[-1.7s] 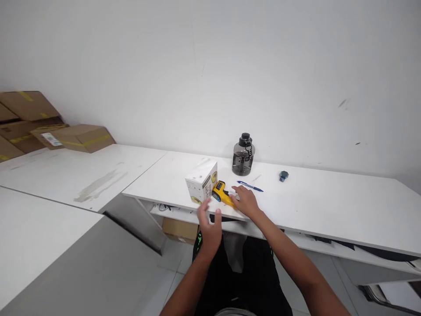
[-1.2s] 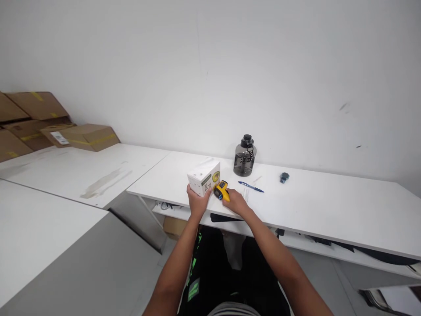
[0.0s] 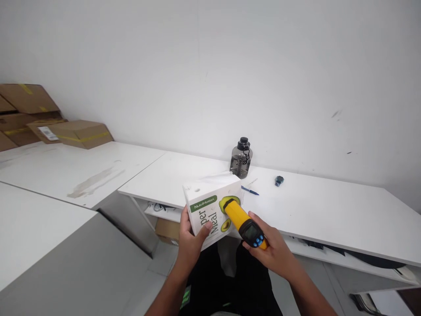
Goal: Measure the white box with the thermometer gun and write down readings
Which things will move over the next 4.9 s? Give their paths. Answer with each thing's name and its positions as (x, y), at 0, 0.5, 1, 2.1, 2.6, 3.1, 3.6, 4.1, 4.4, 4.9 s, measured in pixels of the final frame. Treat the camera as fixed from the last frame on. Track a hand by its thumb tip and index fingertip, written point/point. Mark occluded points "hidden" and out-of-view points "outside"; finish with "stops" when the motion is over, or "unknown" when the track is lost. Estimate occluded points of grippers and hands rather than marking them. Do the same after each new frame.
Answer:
white box with avocado print: (212, 207) (217, 207) (214, 187) (212, 180) (212, 180) (203, 177) stops
yellow thermometer gun: (245, 224) (246, 222) (252, 214) (251, 215) (237, 214) (220, 192) (222, 197) (218, 195) stops
left hand: (210, 220)/(194, 203) (214, 220)/(197, 203) (216, 195)/(200, 187) (218, 194)/(199, 187) (218, 195)/(199, 187) (209, 191)/(191, 183) (208, 191)/(189, 184) (207, 196)/(190, 186) (230, 221)/(225, 207) (248, 227)/(251, 218)
right hand: (247, 241)/(247, 210) (249, 240)/(249, 212) (242, 225)/(255, 201) (243, 222)/(259, 201) (232, 223)/(244, 199) (224, 203)/(219, 190) (224, 197)/(226, 189) (219, 197)/(222, 190) (252, 188)/(253, 187) (256, 188)/(252, 185)

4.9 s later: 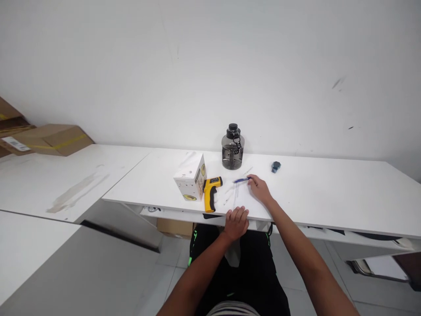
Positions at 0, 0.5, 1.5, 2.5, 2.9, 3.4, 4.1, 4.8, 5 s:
blue pen: (243, 180) (251, 197) (247, 191) (244, 192) (243, 193) (245, 192) (251, 190) (257, 192) (258, 192)
right hand: (250, 179)/(247, 176) (238, 190)/(236, 191) (237, 191)/(244, 198) (238, 190)/(243, 198) (238, 190)/(244, 198) (239, 190)/(244, 198) (241, 190)/(246, 197) (244, 183)/(242, 187) (246, 182)/(244, 187)

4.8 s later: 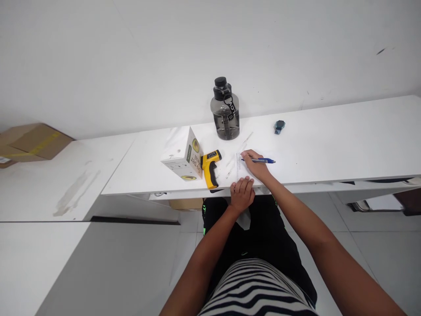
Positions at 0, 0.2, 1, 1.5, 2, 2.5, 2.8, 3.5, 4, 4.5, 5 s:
white box with avocado print: (183, 154) (183, 154) (183, 154) (181, 151) (182, 151) (182, 151) (182, 151) (196, 173) (205, 188) (202, 198) (198, 199)
yellow thermometer gun: (209, 168) (209, 168) (209, 168) (209, 168) (209, 168) (210, 169) (210, 161) (242, 162) (243, 194) (249, 211) (250, 230)
blue pen: (260, 161) (262, 162) (245, 160) (242, 160) (231, 163) (211, 197) stops
left hand: (251, 189)/(252, 180) (252, 189)/(252, 180) (210, 173)/(199, 163) (194, 162)/(156, 160) (194, 162)/(162, 160) (193, 163)/(162, 160) (194, 163)/(165, 162) (185, 178)/(181, 170) (196, 197)/(184, 179) (195, 216)/(176, 188) (195, 230)/(171, 195)
right hand: (243, 153)/(242, 157) (245, 151)/(244, 156) (248, 153)/(249, 145) (251, 152)/(252, 150) (247, 158)/(242, 157) (206, 173)/(215, 168) (196, 184)/(205, 166) (240, 177)/(236, 171) (246, 215)/(238, 195) (253, 231)/(241, 204) (258, 246)/(242, 216)

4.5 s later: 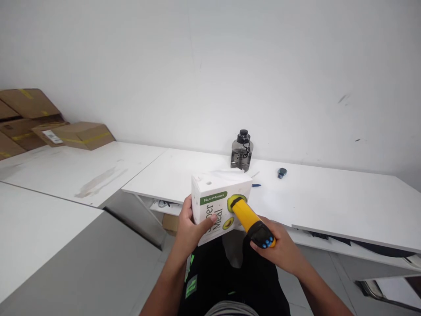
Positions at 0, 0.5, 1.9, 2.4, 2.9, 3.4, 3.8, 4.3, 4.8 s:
white box with avocado print: (220, 205) (217, 205) (203, 188) (207, 186) (207, 186) (199, 174) stops
yellow thermometer gun: (252, 224) (251, 236) (254, 211) (250, 211) (245, 211) (219, 199) (214, 191) (219, 194) (219, 194)
blue pen: (255, 185) (255, 185) (255, 185) (255, 185) (255, 185) (255, 185) (255, 185) (246, 186) (267, 184)
left hand: (216, 212)/(202, 194) (211, 226)/(196, 198) (206, 196)/(193, 191) (212, 200)/(195, 192) (212, 200)/(194, 192) (205, 186)/(188, 180) (205, 185)/(186, 181) (226, 206)/(213, 194) (255, 225)/(253, 207)
right hand: (252, 243)/(246, 219) (254, 256)/(246, 226) (255, 227)/(250, 210) unknown

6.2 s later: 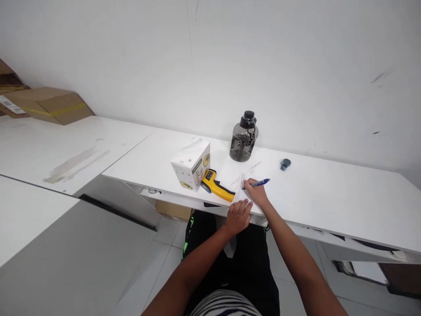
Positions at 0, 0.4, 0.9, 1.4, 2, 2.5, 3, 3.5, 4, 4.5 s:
blue pen: (258, 183) (258, 184) (257, 183) (258, 184) (264, 184) (241, 180) (248, 174) (261, 180) (256, 182) (255, 186)
left hand: (248, 213)/(252, 203) (248, 213)/(252, 203) (248, 213)/(252, 204) (247, 213)/(252, 204) (248, 213)/(251, 203) (247, 215)/(251, 204) (247, 218)/(251, 205) (244, 225)/(249, 211) (202, 176)/(167, 170) (199, 176)/(180, 172)
right hand: (244, 180)/(250, 189) (245, 180)/(250, 189) (245, 180)/(252, 188) (245, 181)/(252, 189) (253, 173)/(247, 178) (250, 177)/(248, 169) (256, 175)/(258, 168) (260, 177)/(255, 171) stops

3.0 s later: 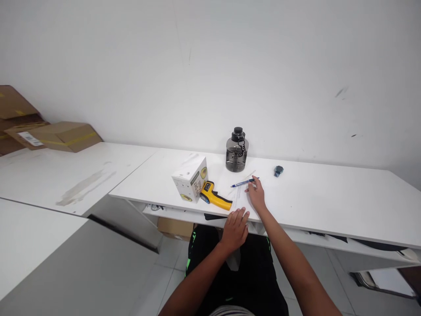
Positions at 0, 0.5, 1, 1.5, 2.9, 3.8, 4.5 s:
white box with avocado print: (190, 177) (190, 177) (191, 175) (191, 175) (205, 198) (204, 216) (205, 218)
yellow thermometer gun: (214, 196) (214, 196) (214, 196) (214, 196) (232, 215) (235, 238) (236, 245)
blue pen: (243, 183) (257, 187) (253, 189) stops
left hand: (247, 226)/(249, 212) (244, 232)/(248, 218) (201, 188)/(169, 184) (199, 188)/(181, 185) (203, 206)/(195, 201) (201, 237)/(190, 220) (203, 240)/(190, 221)
right hand: (251, 182)/(253, 176) (256, 184)/(251, 180) (254, 186)/(250, 181) (252, 182)/(250, 179) (233, 216)/(230, 223) (255, 247)/(244, 251) (257, 259)/(241, 252)

